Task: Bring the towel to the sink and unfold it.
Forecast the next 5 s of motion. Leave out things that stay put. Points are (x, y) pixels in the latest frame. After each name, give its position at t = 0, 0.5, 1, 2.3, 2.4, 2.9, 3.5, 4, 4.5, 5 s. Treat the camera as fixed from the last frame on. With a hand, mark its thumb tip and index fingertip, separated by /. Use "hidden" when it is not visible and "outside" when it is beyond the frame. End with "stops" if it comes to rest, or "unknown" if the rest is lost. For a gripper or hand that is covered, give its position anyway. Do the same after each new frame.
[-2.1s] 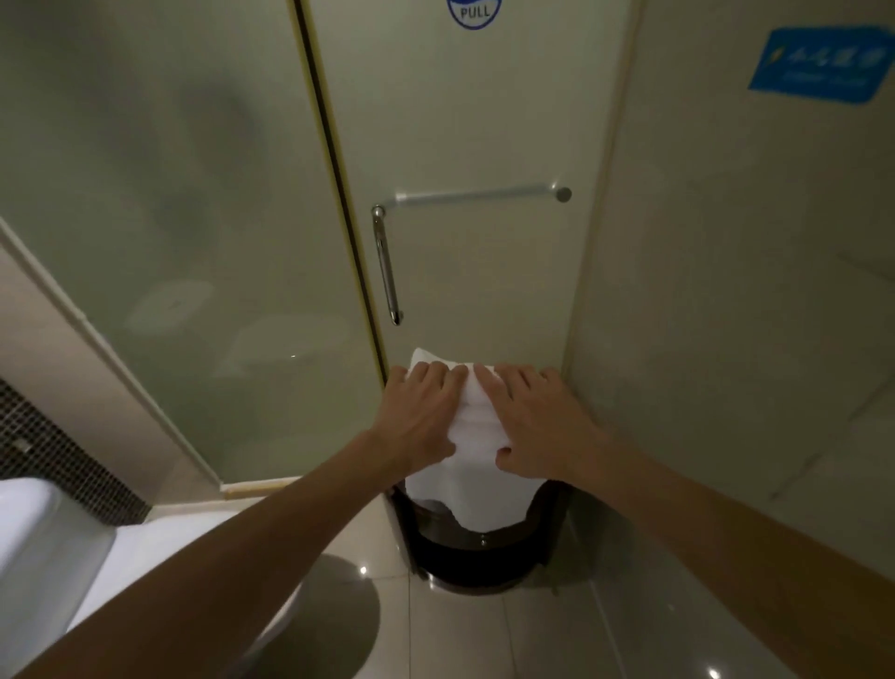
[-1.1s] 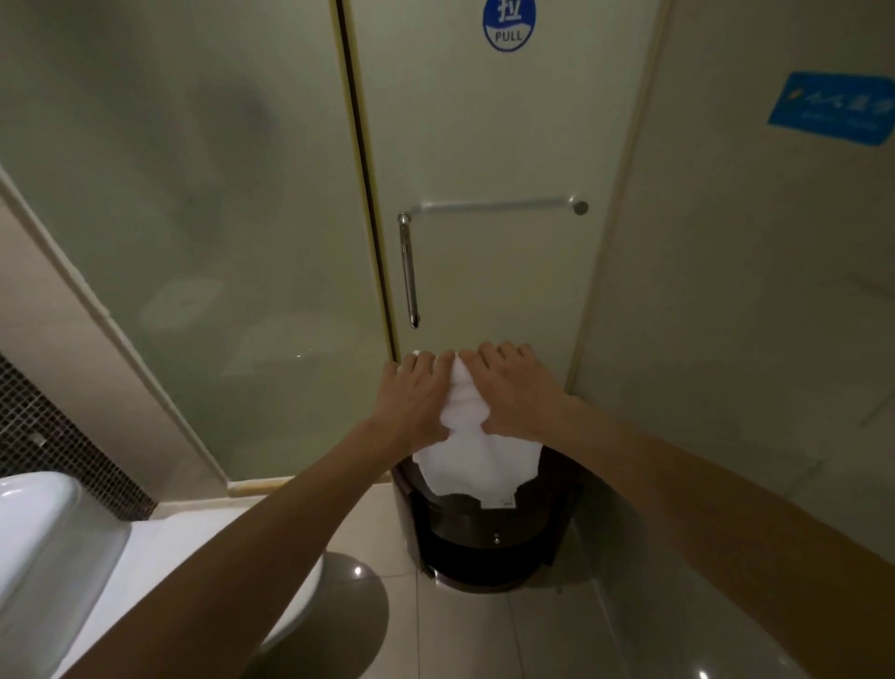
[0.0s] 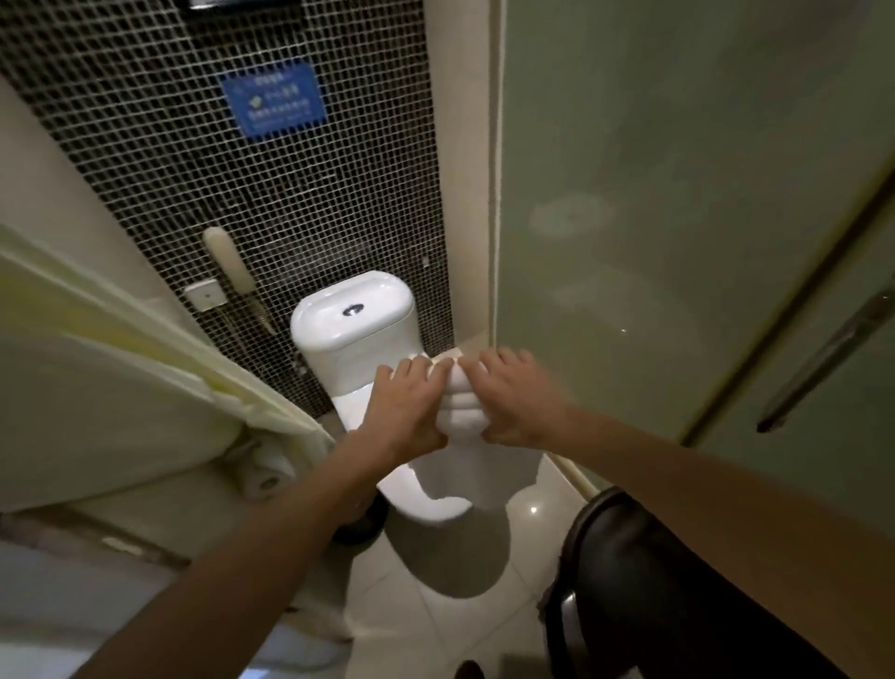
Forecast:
stack of white towels: (468, 437) (382, 400) (333, 427) outside outside outside hidden hidden hidden hidden
left hand: (446, 432)/(446, 361) (361, 405)/(349, 342) (316, 438)/(277, 390) outside outside unknown
right hand: (487, 429)/(469, 366) (398, 393)/(373, 351) (345, 414)/(293, 384) outside outside unknown

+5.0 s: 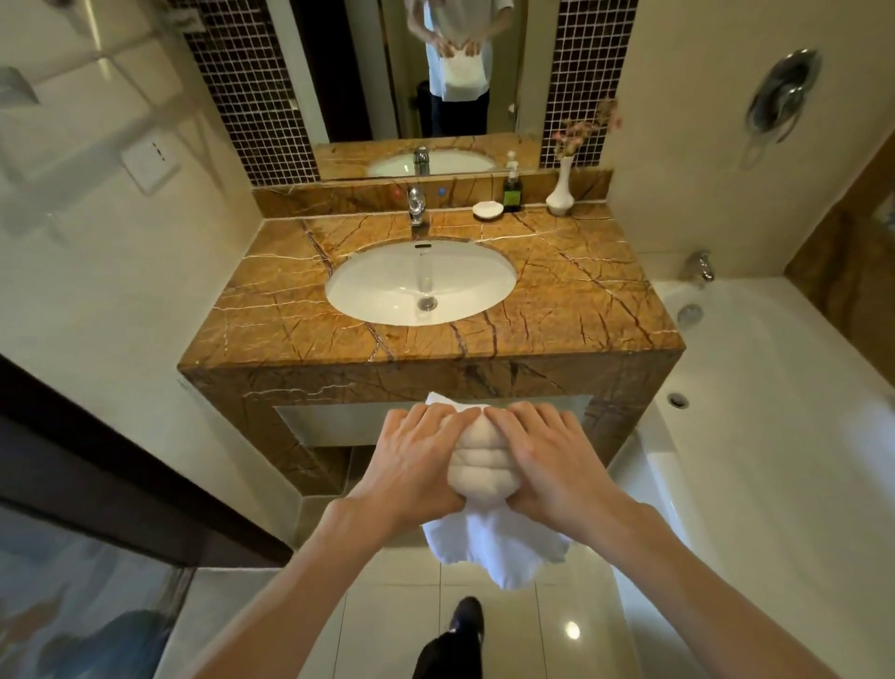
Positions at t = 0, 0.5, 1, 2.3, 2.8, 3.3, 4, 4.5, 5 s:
stack of white towels: (488, 490) (486, 371) (524, 302) (543, 219) (564, 193) (562, 233) (561, 250) (567, 282) (567, 282)
long white hand towel: hidden hidden hidden hidden hidden (565, 214) (564, 231) (560, 238) (568, 233)
left hand: (461, 494)/(470, 414) (468, 366)/(476, 305) (506, 293)/(517, 243) (528, 208)/(538, 170) (555, 181)/(562, 144) (552, 249)/(556, 214) (560, 261)/(557, 240) (543, 233)/(529, 230) (537, 229)/(544, 225)
right hand: (506, 492)/(488, 416) (501, 367)/(487, 307) (538, 293)/(527, 247) (538, 204)/(541, 169) (563, 179)/(567, 145) (570, 255)/(572, 219) (570, 273)/(571, 246) (576, 230)/(591, 219) (591, 225)/(592, 218)

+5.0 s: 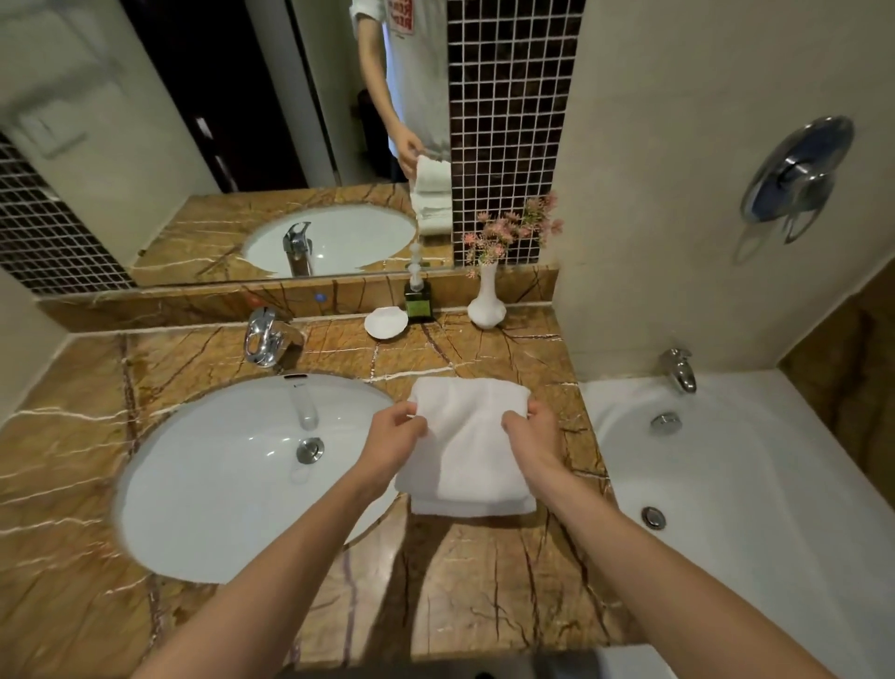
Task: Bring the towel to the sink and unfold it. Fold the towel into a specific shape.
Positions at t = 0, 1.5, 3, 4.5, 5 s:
long white hand towel: (467, 438) (466, 514) (465, 488) stops
left hand: (419, 428)/(426, 429) (413, 530)/(403, 507) (447, 406)/(438, 375) (429, 380)/(416, 388) (408, 374)/(413, 369)
right hand: (505, 421)/(507, 409) (516, 541)/(518, 523) (482, 425)/(475, 401) (494, 376)/(495, 382) (486, 394)/(486, 383)

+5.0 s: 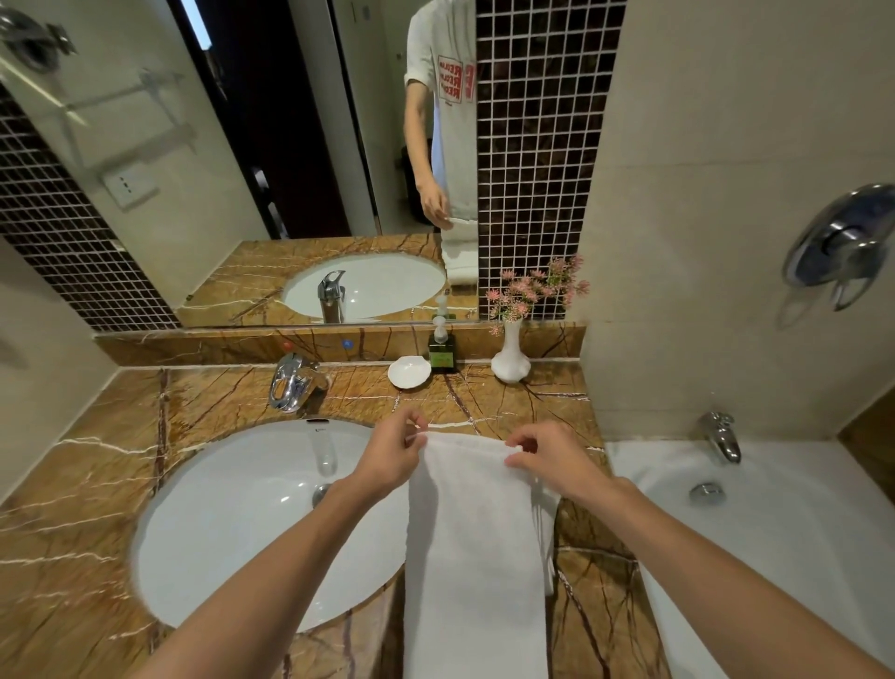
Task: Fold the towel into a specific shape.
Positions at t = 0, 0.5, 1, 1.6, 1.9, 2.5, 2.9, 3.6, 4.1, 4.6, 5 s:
long white hand towel: (475, 567) (475, 573) (475, 574) (470, 573) (434, 565) (212, 669) outside outside (49, 617) (78, 616) (79, 627)
left hand: (423, 434)/(427, 429) (430, 451)/(425, 453) (411, 442)/(413, 448) (404, 438)/(409, 434) (321, 439)/(331, 425) outside outside outside outside outside outside
right hand: (503, 460)/(503, 447) (496, 455)/(506, 463) (510, 463)/(517, 465) (507, 434)/(502, 435) (434, 403)/(433, 411) (65, 513)/(68, 521) outside outside outside (8, 561)/(11, 552) outside

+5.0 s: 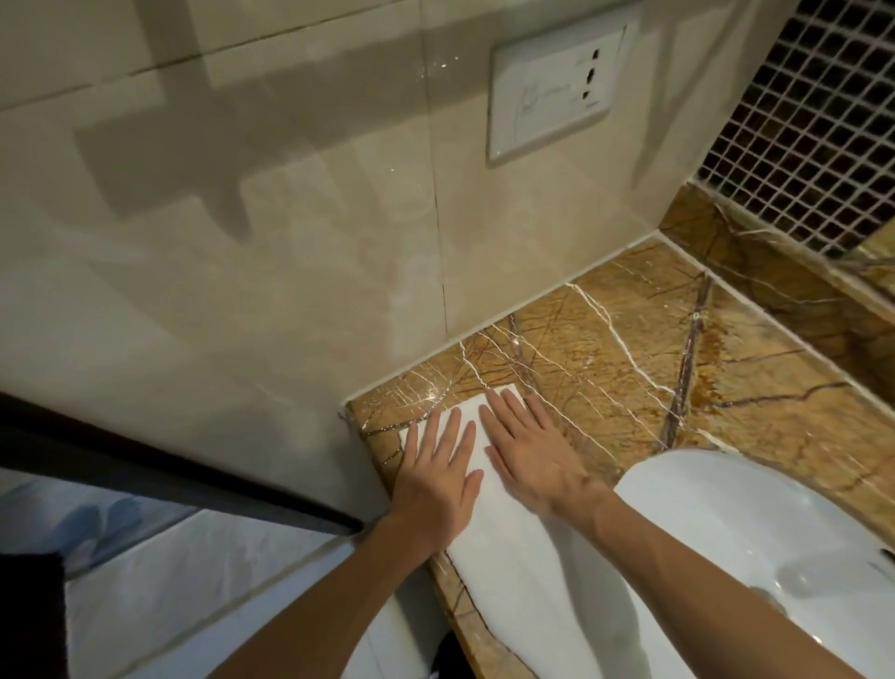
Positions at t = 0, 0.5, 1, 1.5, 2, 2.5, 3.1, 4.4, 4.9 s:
long white hand towel: (538, 574) (543, 593) (559, 600) (574, 623) (595, 643) outside (641, 678) outside outside
left hand: (477, 470)/(467, 432) (484, 481)/(476, 430) (527, 572)/(516, 511) outside/(559, 618) outside/(565, 626) outside/(564, 656) outside/(619, 676) outside outside
right hand: (486, 442)/(481, 399) (522, 477)/(523, 433) (598, 562)/(603, 546) (638, 642)/(619, 673) outside outside outside outside outside

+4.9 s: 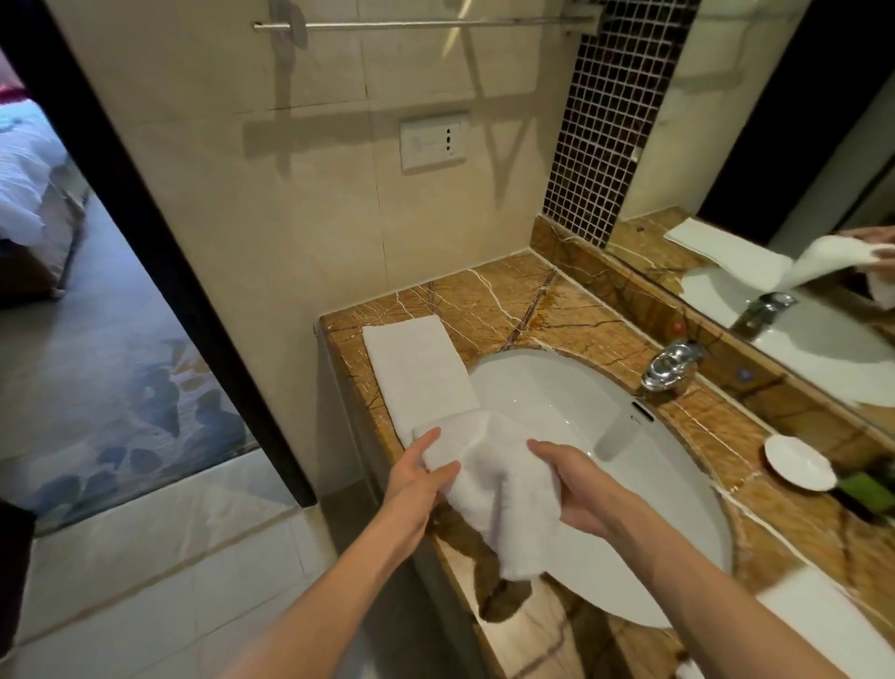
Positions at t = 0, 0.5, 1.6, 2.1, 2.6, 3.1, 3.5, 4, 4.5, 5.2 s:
long white hand towel: (464, 437) (470, 478) (484, 539) (488, 539) (491, 541) (492, 544) (492, 543) (486, 533) (478, 525) (455, 464)
left hand: (460, 461)/(446, 429) (470, 528)/(438, 478) outside/(460, 612) (484, 670)/(465, 608) outside/(469, 616) outside/(470, 621) outside/(483, 615) (537, 676)/(514, 604) (464, 560)/(448, 529) (409, 426)/(398, 416)
right hand: (521, 443)/(508, 449) (538, 510)/(527, 512) (598, 628)/(589, 636) (610, 646)/(637, 641) (620, 650)/(649, 646) (630, 661)/(643, 664) (613, 634)/(616, 612) (554, 643)/(548, 579) (527, 553)/(534, 548) (498, 457)/(496, 461)

